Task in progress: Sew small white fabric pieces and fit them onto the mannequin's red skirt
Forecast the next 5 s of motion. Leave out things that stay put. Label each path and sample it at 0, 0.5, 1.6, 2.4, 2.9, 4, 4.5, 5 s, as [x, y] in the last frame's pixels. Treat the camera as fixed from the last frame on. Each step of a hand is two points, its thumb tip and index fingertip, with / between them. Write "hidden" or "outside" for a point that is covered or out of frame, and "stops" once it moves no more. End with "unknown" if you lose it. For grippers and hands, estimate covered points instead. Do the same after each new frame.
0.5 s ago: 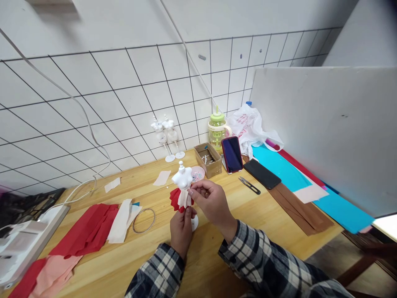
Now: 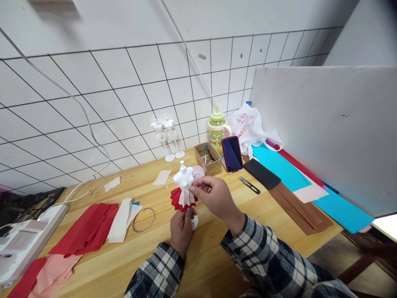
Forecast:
small white mannequin with red and white skirt: [185, 192] [189, 191] [179, 189] [181, 190] [182, 190] [180, 190] [167, 184] [179, 190]
left hand: [189, 207]/[195, 216] [195, 212]/[198, 223] [188, 207]/[191, 214] [187, 209]/[191, 216] [188, 208]/[192, 215] [188, 210]/[190, 219] [178, 201]/[185, 205] [186, 208]/[191, 213]
right hand: [191, 189]/[192, 189] [193, 187]/[195, 175] [193, 198]/[192, 195] [195, 196]/[196, 199] [194, 195]/[195, 198] [188, 214]/[184, 210] [200, 202]/[197, 193] [186, 205]/[180, 203]

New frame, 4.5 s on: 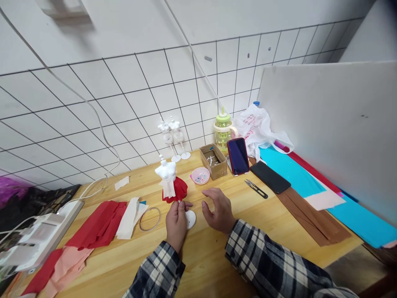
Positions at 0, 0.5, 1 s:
small white mannequin with red and white skirt: [172, 185] [184, 191] [185, 191]
left hand: [183, 202]/[190, 206] [190, 209]/[195, 214] [191, 208]/[196, 215]
right hand: [204, 204]/[201, 195] [190, 207]/[185, 204] [194, 201]/[191, 197]

